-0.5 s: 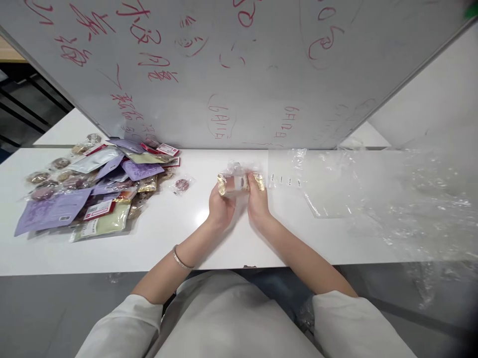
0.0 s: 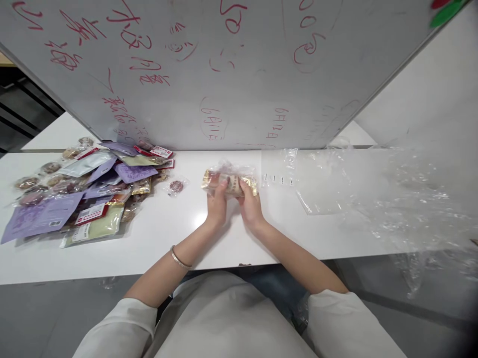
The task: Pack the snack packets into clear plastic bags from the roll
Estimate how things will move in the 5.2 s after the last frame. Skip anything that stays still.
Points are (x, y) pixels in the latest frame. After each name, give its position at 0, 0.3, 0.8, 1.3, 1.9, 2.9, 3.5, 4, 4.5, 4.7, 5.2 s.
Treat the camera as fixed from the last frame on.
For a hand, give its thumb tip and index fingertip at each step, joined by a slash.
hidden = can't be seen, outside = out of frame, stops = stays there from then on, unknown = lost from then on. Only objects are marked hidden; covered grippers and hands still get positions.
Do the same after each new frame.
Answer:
gold-edged snack packet in clear wrap: (230, 183) (271, 177) hidden hidden hidden hidden hidden hidden hidden hidden hidden
clear plastic bag with black marks: (279, 169) (279, 169) (279, 169) (258, 173) (212, 191) (227, 212) (225, 212) (225, 212) (226, 191) (225, 191) (221, 190)
small round reddish wrapped snack: (176, 186) (176, 186) (176, 186) (176, 186) (176, 186) (168, 187) (230, 209) (228, 207) (226, 207) (226, 207) (222, 209)
left hand: (225, 181)/(229, 177) (232, 182)/(239, 176) (240, 189)/(245, 185) (255, 202)/(245, 177) (194, 187)/(195, 180) (189, 189)/(186, 179) (220, 224)/(230, 203) (210, 221)/(219, 204) (218, 205)/(227, 208) (219, 204)/(221, 205) (210, 225)/(224, 205)
right hand: (241, 179)/(235, 179) (282, 175)/(283, 172) (324, 144)/(332, 146) (255, 165)/(254, 164) (234, 194)/(240, 178) (228, 171)/(235, 160) (246, 194)/(233, 181) (263, 226)/(255, 202) (264, 228)/(259, 205) (254, 200)/(256, 205) (248, 223)/(234, 203)

